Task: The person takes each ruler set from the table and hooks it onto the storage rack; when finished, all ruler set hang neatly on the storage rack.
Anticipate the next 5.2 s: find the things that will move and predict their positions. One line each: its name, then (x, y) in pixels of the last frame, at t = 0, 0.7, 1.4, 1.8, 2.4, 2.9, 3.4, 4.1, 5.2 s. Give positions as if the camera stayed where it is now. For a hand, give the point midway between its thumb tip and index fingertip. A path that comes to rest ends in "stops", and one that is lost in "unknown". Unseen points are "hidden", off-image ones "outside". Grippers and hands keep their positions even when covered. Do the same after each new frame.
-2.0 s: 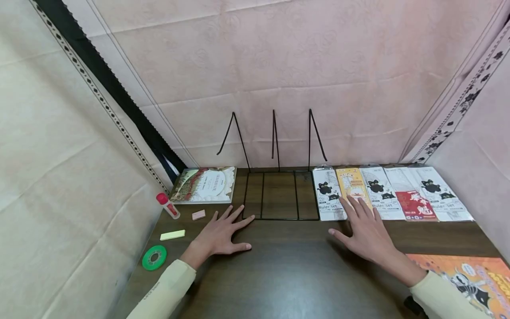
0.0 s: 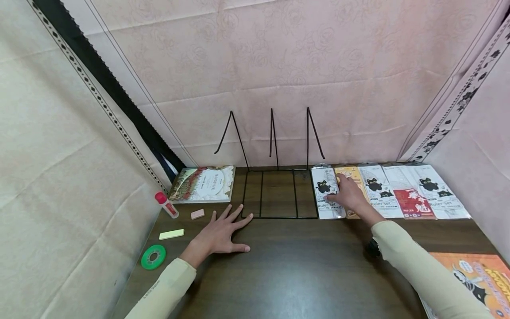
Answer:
white ruler set pack with black cat: (328, 191) (328, 191) (325, 190) (325, 190) (324, 189) (329, 185) (319, 182) (291, 176) (258, 175)
right hand: (330, 186) (329, 188) (323, 195) (322, 193) (321, 191) (331, 188) (325, 188) (300, 181) (271, 181)

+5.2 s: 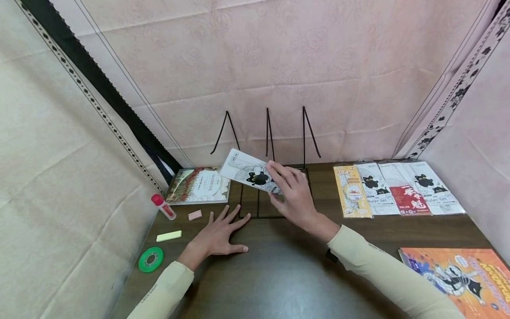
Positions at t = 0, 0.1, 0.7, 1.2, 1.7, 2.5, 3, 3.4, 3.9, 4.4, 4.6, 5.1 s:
white ruler set pack with black cat: (254, 175) (252, 175) (242, 173) (242, 171) (245, 165) (244, 150) (242, 143) (241, 144) (237, 143) stops
right hand: (267, 180) (265, 180) (255, 181) (254, 178) (256, 172) (251, 159) (249, 153) (247, 153) (242, 152) stops

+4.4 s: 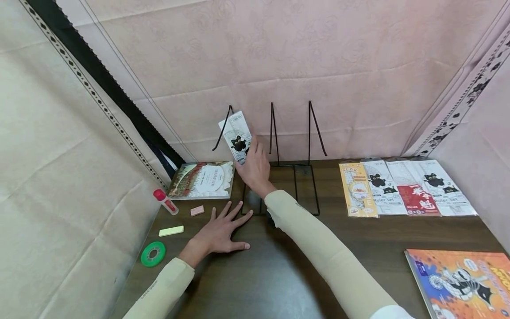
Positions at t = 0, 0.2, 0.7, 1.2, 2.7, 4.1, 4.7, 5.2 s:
right hand: (243, 148) (242, 147) (241, 146) (254, 147) (348, 156) (352, 191) (349, 194) (347, 196)

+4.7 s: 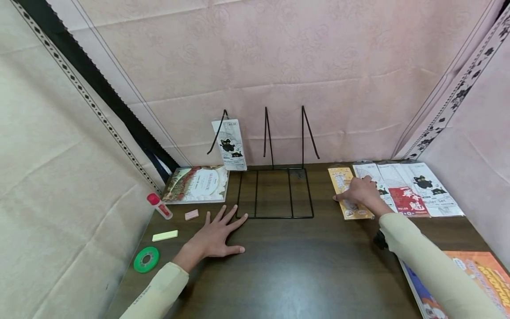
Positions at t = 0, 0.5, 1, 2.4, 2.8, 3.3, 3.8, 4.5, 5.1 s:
yellow ruler set pack: (348, 192) (345, 192) (341, 187) (309, 175) (305, 173) (302, 172) (299, 173) (295, 170) (293, 161)
right hand: (342, 197) (340, 198) (341, 189) (313, 180) (309, 177) (307, 177) (305, 177) (301, 174) (297, 167)

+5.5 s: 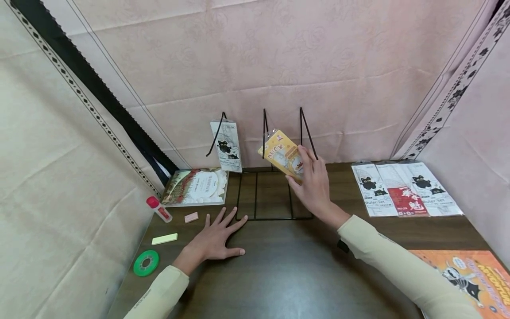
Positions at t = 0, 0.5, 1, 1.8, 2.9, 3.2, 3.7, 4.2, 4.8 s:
yellow ruler set pack: (288, 158) (282, 149) (277, 144) (271, 139) (267, 139) stops
right hand: (291, 163) (285, 156) (280, 151) (272, 145) (269, 144) (275, 148) (304, 154) (340, 156) (366, 168)

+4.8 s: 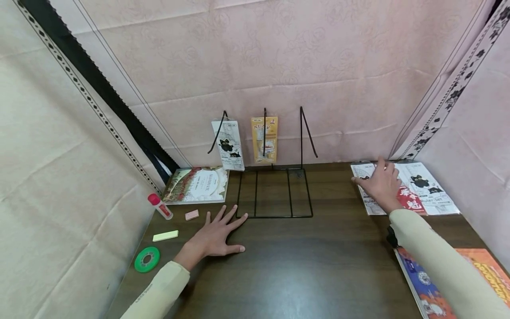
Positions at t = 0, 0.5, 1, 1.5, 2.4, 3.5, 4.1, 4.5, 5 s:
white ruler set pack with black cat: (367, 183) (367, 183) (367, 185) (364, 185) (361, 184) (359, 172) (349, 163) (345, 164) (345, 169)
right hand: (365, 168) (365, 180) (363, 184) (361, 185) (359, 186) (360, 169) (349, 163) (348, 163) (351, 169)

